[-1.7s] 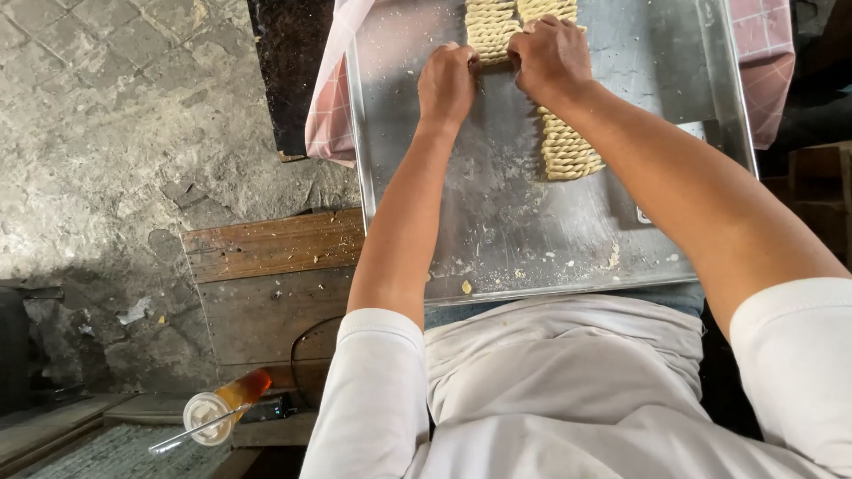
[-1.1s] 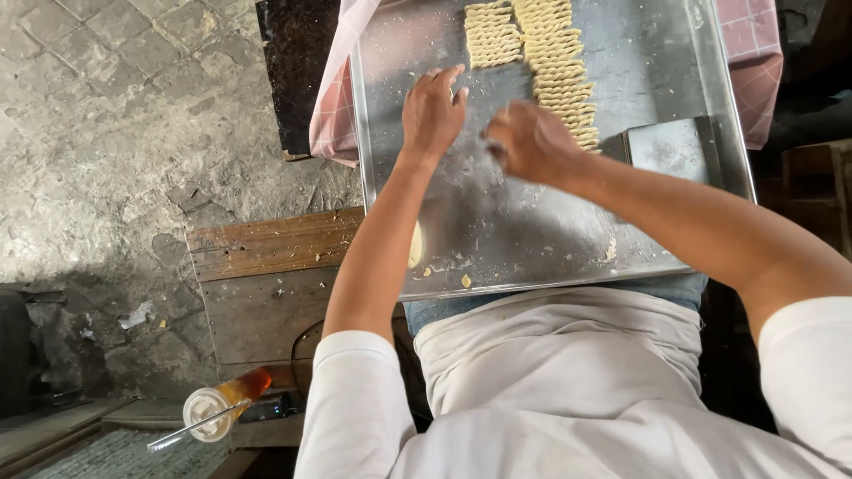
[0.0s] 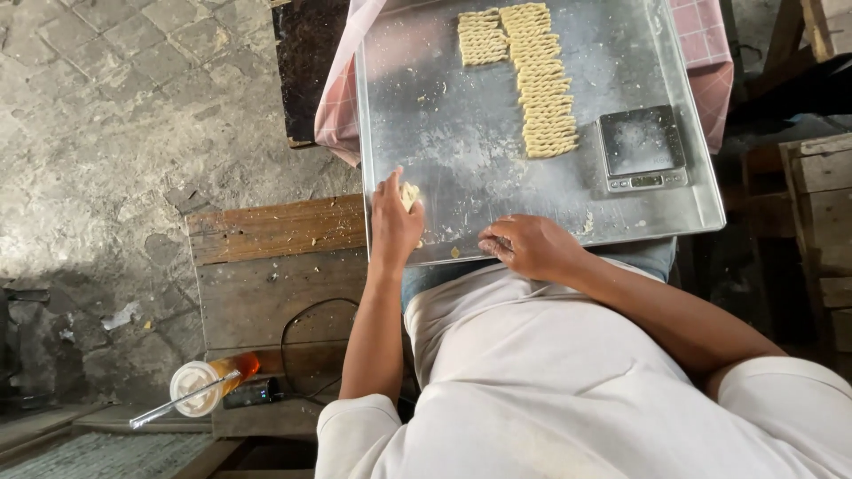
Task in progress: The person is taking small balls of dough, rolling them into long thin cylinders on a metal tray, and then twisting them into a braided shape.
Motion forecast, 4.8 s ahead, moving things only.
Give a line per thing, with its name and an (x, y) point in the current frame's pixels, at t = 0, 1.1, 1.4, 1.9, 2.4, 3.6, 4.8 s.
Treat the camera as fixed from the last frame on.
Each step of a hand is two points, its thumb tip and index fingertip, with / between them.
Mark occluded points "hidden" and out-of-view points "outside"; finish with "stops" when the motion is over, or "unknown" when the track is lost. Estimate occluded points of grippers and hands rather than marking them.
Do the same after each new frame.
large dough lump: (410, 198) (427, 205) (424, 207) (399, 191) (416, 183) stops
small dough piece: hidden hidden hidden (454, 219) (498, 197) (520, 183) (634, 142)
left hand: (412, 204)/(400, 168) (428, 220)/(424, 173) (426, 221)/(420, 168) (397, 202)/(400, 166) (502, 212)/(497, 186) (467, 191)/(464, 189) (425, 188)/(424, 188)
right hand: (483, 245)/(486, 243) (455, 213)/(449, 198) (435, 208)/(437, 203) (451, 222)/(448, 218) (503, 200)/(507, 187) (528, 185)/(522, 177) (652, 149)/(641, 145)

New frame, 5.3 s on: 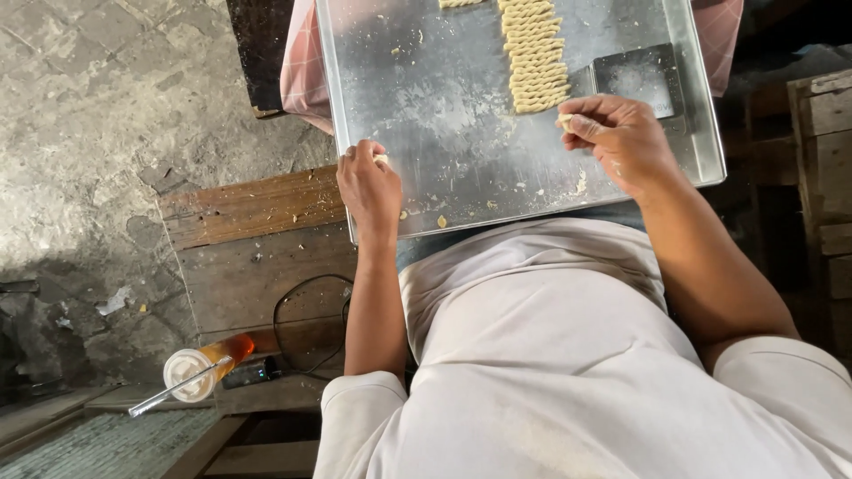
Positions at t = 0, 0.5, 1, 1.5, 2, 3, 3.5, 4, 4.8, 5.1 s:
small dough piece: (566, 122) (523, 156) (510, 153) (517, 161) (512, 161) (467, 178) (476, 176) hidden hidden (515, 147)
left hand: (373, 166)/(382, 156) (523, 170)/(516, 150) (512, 160)/(515, 153) (377, 172)/(382, 161) (373, 162)/(375, 160) (462, 175)/(462, 178) (468, 186)/(468, 180) (373, 161)/(375, 155) (384, 159)/(375, 145) (385, 161)/(377, 146)
right hand: (569, 124)/(566, 110) (527, 156)/(520, 149) (515, 148)/(501, 145) (519, 148)/(506, 153) (520, 149)/(500, 149) (462, 186)/(462, 171) (479, 180)/(474, 170) (503, 148)/(488, 154) (493, 172)/(490, 168) (522, 140)/(505, 143)

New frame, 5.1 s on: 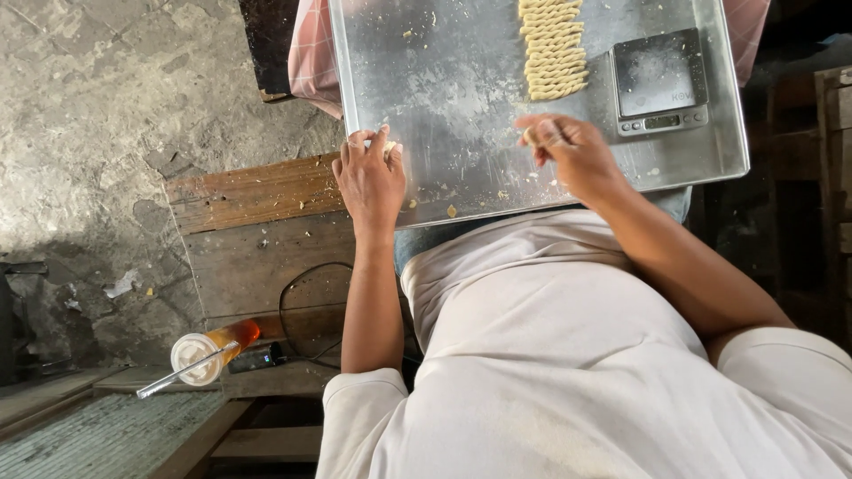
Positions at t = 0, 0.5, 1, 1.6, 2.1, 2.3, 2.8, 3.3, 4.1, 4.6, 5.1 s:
small dough piece: (530, 136) (665, 76) (654, 86) (506, 130) hidden hidden hidden hidden hidden hidden hidden
right hand: (538, 128)/(520, 131) (666, 86)/(661, 64) (691, 81)/(663, 73) (505, 126)/(517, 125) (456, 153)/(446, 118) (428, 134)/(428, 81) (432, 184)/(431, 114) (421, 155)/(417, 80) (426, 151)/(429, 84) (432, 173)/(428, 108) (438, 171)/(424, 102)

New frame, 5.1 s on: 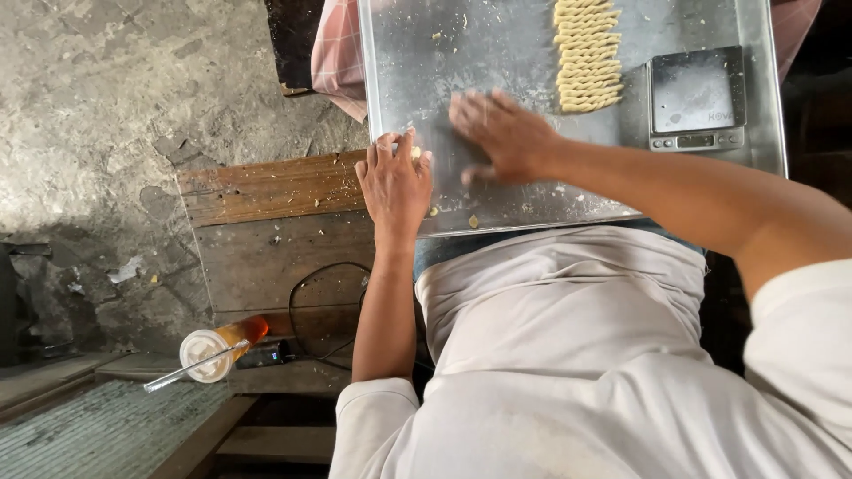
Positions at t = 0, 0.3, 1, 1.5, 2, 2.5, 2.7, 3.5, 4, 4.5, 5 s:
small dough piece: hidden hidden hidden hidden hidden hidden hidden (507, 127) (514, 99) (511, 118) (511, 130)
left hand: (423, 157)/(411, 132) (423, 159)/(411, 135) (426, 155)/(412, 135) (495, 142)/(489, 105) (492, 142)/(489, 110) (497, 162)/(492, 125) (499, 142)/(495, 111) (504, 168)/(499, 135) (498, 129)/(497, 90) (503, 148)/(499, 116) (505, 177)/(502, 139)
right hand: (458, 181)/(447, 110) (456, 191)/(449, 116) (457, 196)/(450, 127) (503, 132)/(491, 94) (500, 146)/(499, 103) (510, 165)/(506, 122) (507, 145)/(504, 98) (526, 176)/(520, 124) (544, 110)/(517, 57) (521, 151)/(514, 106) (527, 183)/(519, 140)

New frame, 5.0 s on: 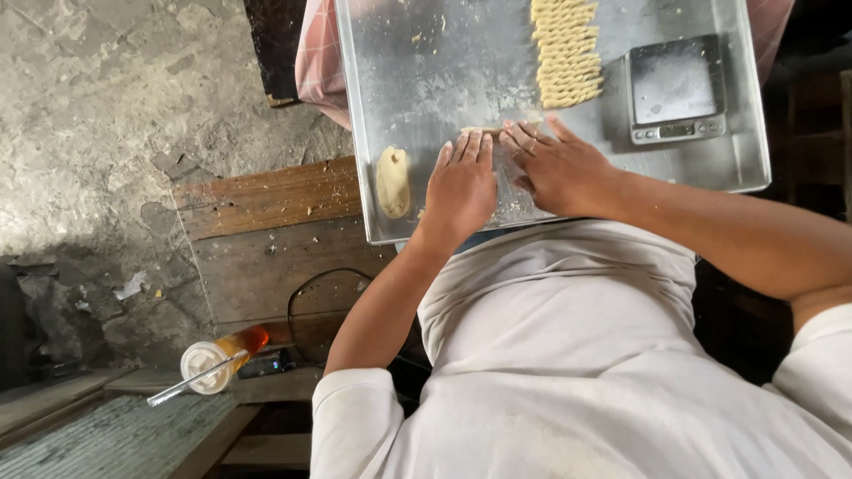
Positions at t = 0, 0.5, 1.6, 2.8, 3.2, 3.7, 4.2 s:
left hand: (491, 176)/(486, 139) (496, 165)/(492, 129) (500, 151)/(492, 119) (494, 167)/(498, 143) (505, 185)/(499, 151) (503, 182)/(498, 147) (501, 176)/(498, 139)
right hand: (513, 182)/(503, 139) (508, 174)/(507, 133) (520, 156)/(510, 119) (510, 184)/(513, 161) (514, 183)/(510, 149) (518, 178)/(513, 147) (516, 167)/(516, 138)

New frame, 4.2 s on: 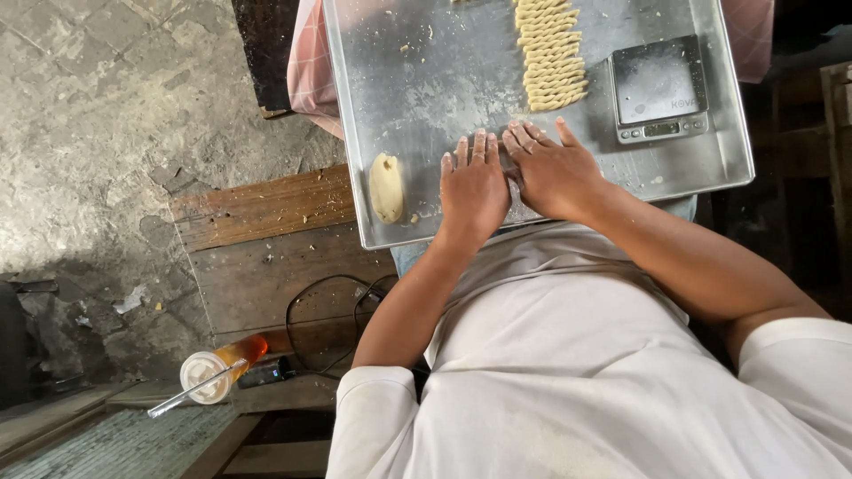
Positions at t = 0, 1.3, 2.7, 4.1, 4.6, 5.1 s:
small dough piece: hidden hidden (506, 152) (519, 161) (521, 158) (522, 179)
left hand: (494, 177)/(489, 141) (505, 176)/(495, 141) (460, 169)/(460, 152) (510, 166)/(514, 145) (509, 158)/(511, 155) (502, 184)/(505, 184)
right hand: (507, 167)/(507, 140) (511, 169)/(509, 135) (548, 151)/(545, 140) (543, 169)/(534, 164) (544, 167)/(540, 158) (541, 166)/(539, 165)

